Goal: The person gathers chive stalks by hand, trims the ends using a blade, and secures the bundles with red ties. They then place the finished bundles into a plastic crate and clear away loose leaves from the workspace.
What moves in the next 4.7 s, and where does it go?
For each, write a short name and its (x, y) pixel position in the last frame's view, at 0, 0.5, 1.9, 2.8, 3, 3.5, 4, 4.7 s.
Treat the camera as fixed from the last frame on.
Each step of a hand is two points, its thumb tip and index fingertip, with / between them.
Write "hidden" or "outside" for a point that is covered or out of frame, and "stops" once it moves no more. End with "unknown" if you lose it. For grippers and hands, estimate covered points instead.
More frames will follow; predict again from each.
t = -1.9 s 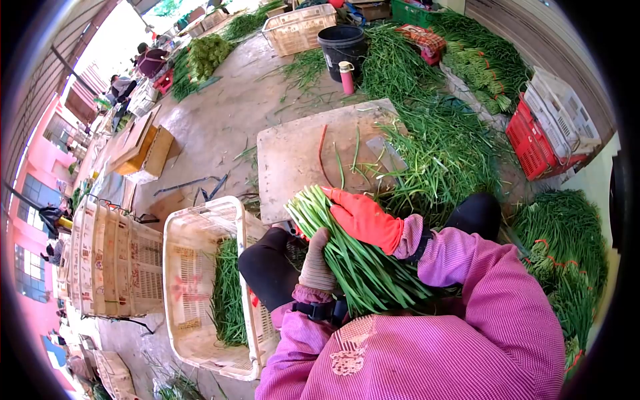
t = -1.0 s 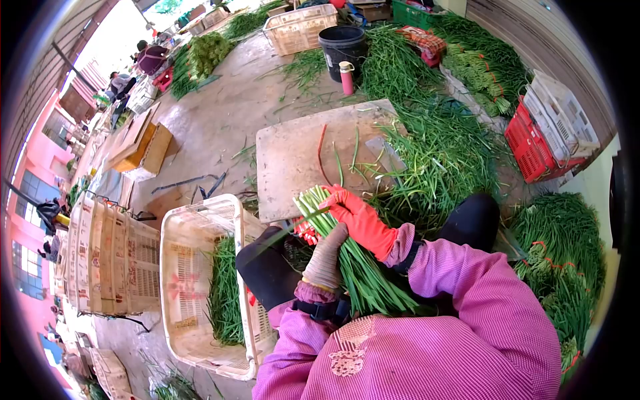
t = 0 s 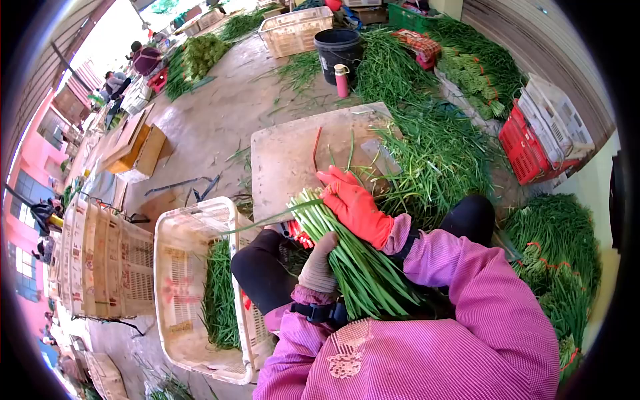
bunch of green chives: (352, 260) (354, 256) (365, 252) (362, 253) (356, 250) (318, 241) (246, 190) (229, 175)
left hand: (330, 234)/(345, 231) (344, 232)/(356, 230) (353, 226)/(367, 227) (347, 228)/(359, 221) (335, 225)/(356, 219) (285, 204)/(301, 190) (183, 199)/(194, 187) (168, 173)/(179, 167)
right hand: (326, 193)/(321, 179) (335, 161)/(329, 159) (345, 165)/(334, 153) (434, 22)/(442, 16) (380, 136)/(381, 122) (301, 223)/(301, 184) (390, 213)/(392, 220) (361, 226)/(377, 224)

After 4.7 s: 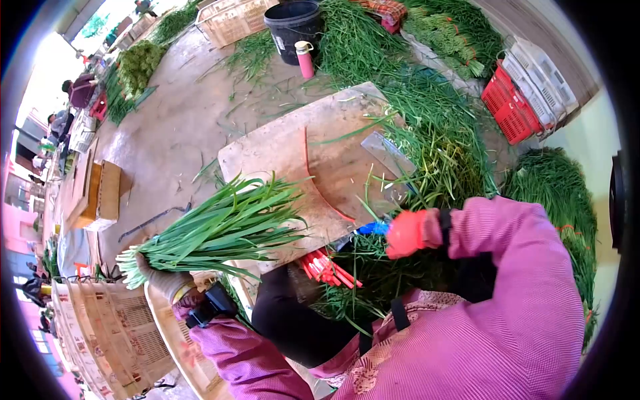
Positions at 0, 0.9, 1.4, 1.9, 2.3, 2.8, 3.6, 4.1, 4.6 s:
bunch of green chives: (212, 232) (268, 188) (282, 204) (276, 205) (277, 204) (295, 191) (287, 196) stops
red tie strip: (313, 182) (321, 173) (318, 156) (327, 173) stops
left hand: (136, 252)/(146, 236) (312, 159)/(301, 137) (338, 183)/(326, 156) (331, 170)/(323, 160) (332, 179)/(324, 159) (310, 188)/(283, 152) (295, 317)/(292, 302) (362, 308)/(360, 300) (366, 332)/(337, 307)
right hand: (390, 249)/(404, 241) (349, 195)/(348, 190) (343, 205)/(350, 215) (308, 160)/(306, 146) (331, 168)/(327, 151) (356, 197)/(348, 185) (368, 288)/(370, 287) (369, 332)/(383, 325) (394, 324)/(413, 315)

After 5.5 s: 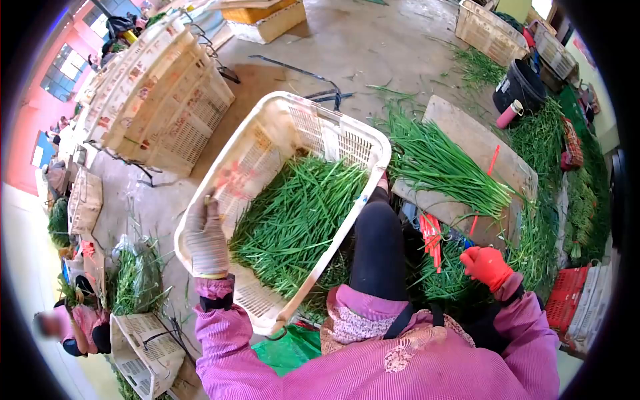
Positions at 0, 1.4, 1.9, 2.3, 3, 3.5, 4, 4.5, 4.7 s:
bunch of green chives: hidden hidden hidden hidden (342, 191) (337, 185) (341, 183) (322, 190) (321, 187)
single chive leaf: (462, 243) (452, 238) (453, 237) (456, 236) (455, 235) (455, 240) (455, 239) (452, 227) (434, 172)
left hand: (214, 200)/(212, 187) (311, 174)/(303, 167) (354, 204)/(339, 177) (341, 204)/(331, 176) (330, 204)/(330, 183) (319, 194)/(319, 183) (347, 207)/(328, 179) (315, 200)/(306, 183) (315, 197)/(309, 182)
right hand: (463, 254)/(467, 261) (446, 257)/(450, 259) (443, 258)/(446, 261) (446, 256)/(451, 261) (444, 254)/(447, 256) (442, 261)/(444, 261) (440, 264)/(441, 262) (443, 246)/(445, 247) (421, 185)/(418, 194)

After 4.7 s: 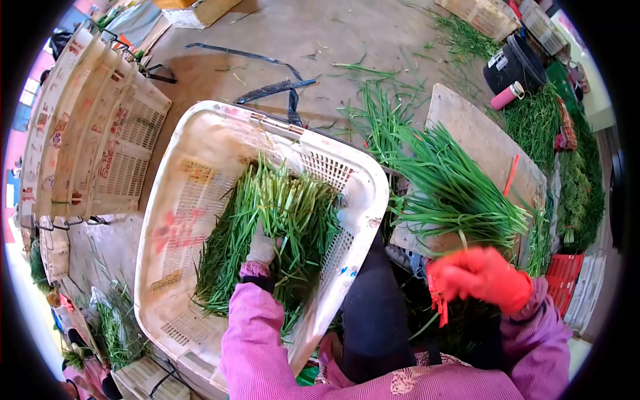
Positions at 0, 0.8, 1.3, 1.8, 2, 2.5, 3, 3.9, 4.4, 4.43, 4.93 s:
bunch of green chives: (288, 218) (275, 244) (269, 261) (276, 262) (261, 264) (279, 273) (279, 287) hidden (521, 397) (524, 392) (547, 350)
left hand: (283, 234)/(271, 214) (288, 260)/(265, 241) (286, 279)/(235, 259) (280, 251)/(266, 237) (252, 252)/(244, 241) (268, 251)/(269, 234) (235, 236)/(245, 222) (254, 340)/(230, 300) outside/(514, 389) outside/(515, 386) (516, 392)/(520, 362)
right hand: (444, 268)/(436, 273) (237, 231)/(256, 194) (249, 240)/(257, 230) (248, 234)/(254, 218) (289, 178)/(297, 174) (252, 281)/(259, 223) (249, 275)/(254, 259) unknown

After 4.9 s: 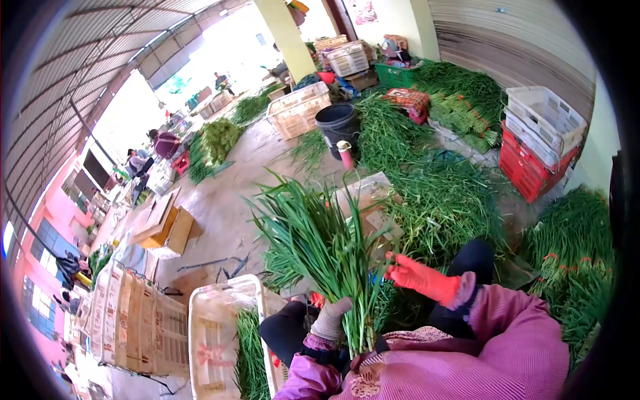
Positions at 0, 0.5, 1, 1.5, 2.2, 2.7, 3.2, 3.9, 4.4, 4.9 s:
bunch of green chives: (330, 262) (336, 192) (332, 200) (326, 216) (343, 268) (353, 270) (347, 282) (341, 295) (344, 315) (337, 317)
left hand: (349, 299)/(359, 284) (373, 251)/(370, 242) (357, 241)/(360, 234) (341, 234)/(352, 232) (323, 288)/(332, 282) (356, 291)/(367, 289) (355, 315)/(360, 303) (349, 337)/(353, 317) (351, 347)/(355, 331) (347, 347)/(344, 326)
right hand: (393, 274)/(383, 263) (358, 216)/(353, 202) (351, 226)/(350, 196) (350, 219)/(347, 205) (342, 267)/(326, 261) (376, 316)/(350, 313) (373, 251)/(372, 240) (368, 262)/(364, 259) (401, 231)/(397, 238) (415, 222)/(409, 232)

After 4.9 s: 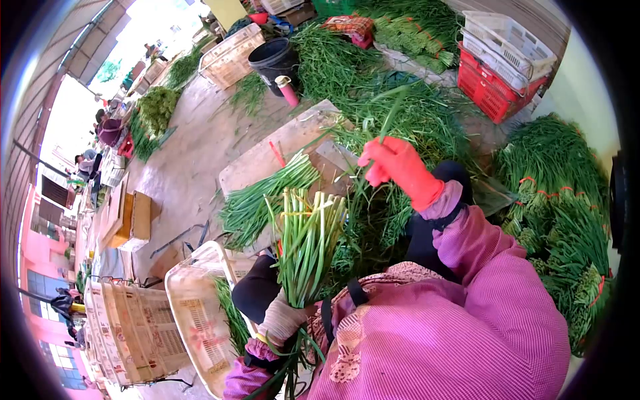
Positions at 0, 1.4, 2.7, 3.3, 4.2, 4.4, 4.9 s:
bunch of green chives: (302, 272) (298, 270) (276, 271) (293, 281) (297, 276) (293, 271) (284, 269)
left hand: (321, 304)/(313, 280) (286, 302)/(275, 268) (243, 298)/(243, 279) (261, 293)/(269, 273) (260, 294)/(267, 274) (257, 294)/(260, 272) (251, 299)/(249, 270)
right hand: (369, 149)/(364, 162) (329, 239)/(326, 228) (367, 170)/(372, 156) (319, 246)/(317, 242) (336, 245)/(335, 250) (361, 204)/(358, 216) (354, 211)/(363, 208)

